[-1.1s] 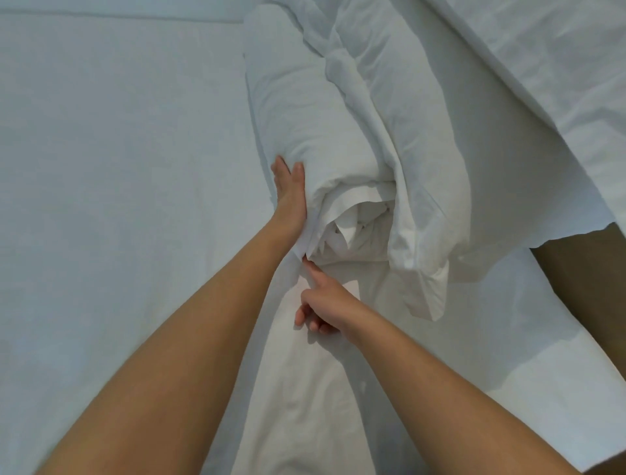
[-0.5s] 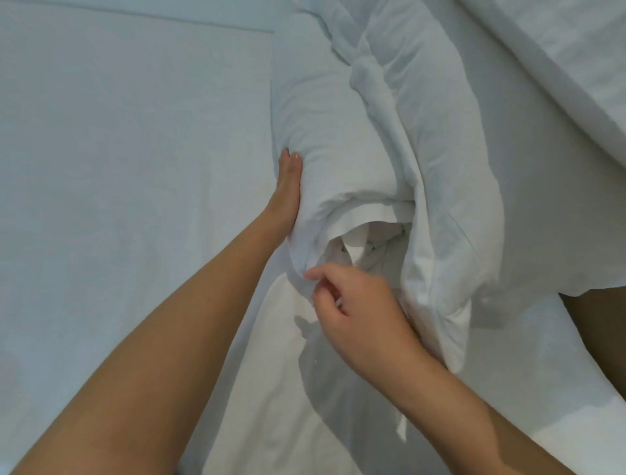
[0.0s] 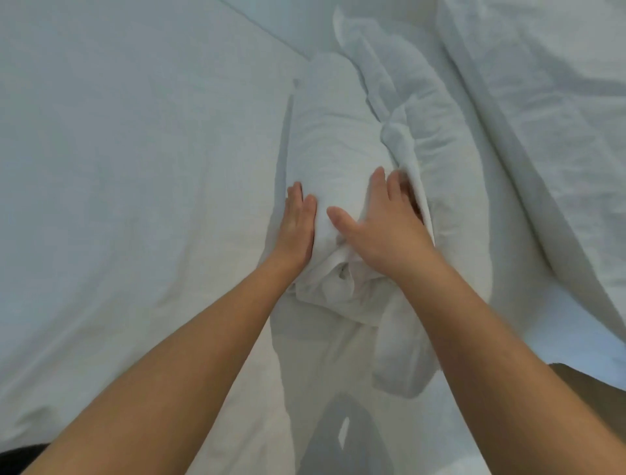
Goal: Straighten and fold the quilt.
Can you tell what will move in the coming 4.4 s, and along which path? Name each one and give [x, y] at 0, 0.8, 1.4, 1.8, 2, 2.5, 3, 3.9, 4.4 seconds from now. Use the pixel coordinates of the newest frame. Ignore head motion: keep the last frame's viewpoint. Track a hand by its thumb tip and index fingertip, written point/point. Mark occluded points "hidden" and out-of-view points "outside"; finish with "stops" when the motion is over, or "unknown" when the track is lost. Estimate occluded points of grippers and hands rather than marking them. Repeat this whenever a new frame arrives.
rolled white quilt: [339, 191] [346, 190] [346, 195] [346, 201] [350, 200] [351, 210] [355, 213] stops
left hand: [308, 193]/[295, 182] [319, 199]/[314, 175] [297, 162]/[305, 172] [330, 168]/[326, 160] [297, 177]/[308, 163] [295, 183]/[301, 199] [301, 162]/[300, 193] [297, 155]/[294, 151] [319, 160]/[302, 145]
right hand: [332, 204]/[384, 165] [354, 178]/[341, 156] [355, 124]/[349, 129] [326, 145]/[316, 162] [360, 129]/[342, 129] [314, 149]/[350, 112] [320, 129]/[357, 98] [313, 115]/[324, 83] [297, 119]/[300, 114]

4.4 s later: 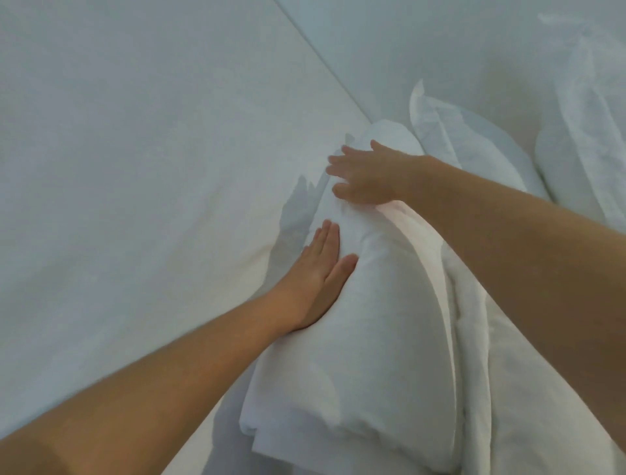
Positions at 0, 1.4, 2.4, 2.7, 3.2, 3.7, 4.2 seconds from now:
rolled white quilt: [364, 299] [272, 253] [272, 253] hidden hidden hidden hidden
left hand: [351, 254]/[334, 221] outside/[255, 443] unknown
right hand: [339, 187]/[343, 179] outside/[380, 471] unknown

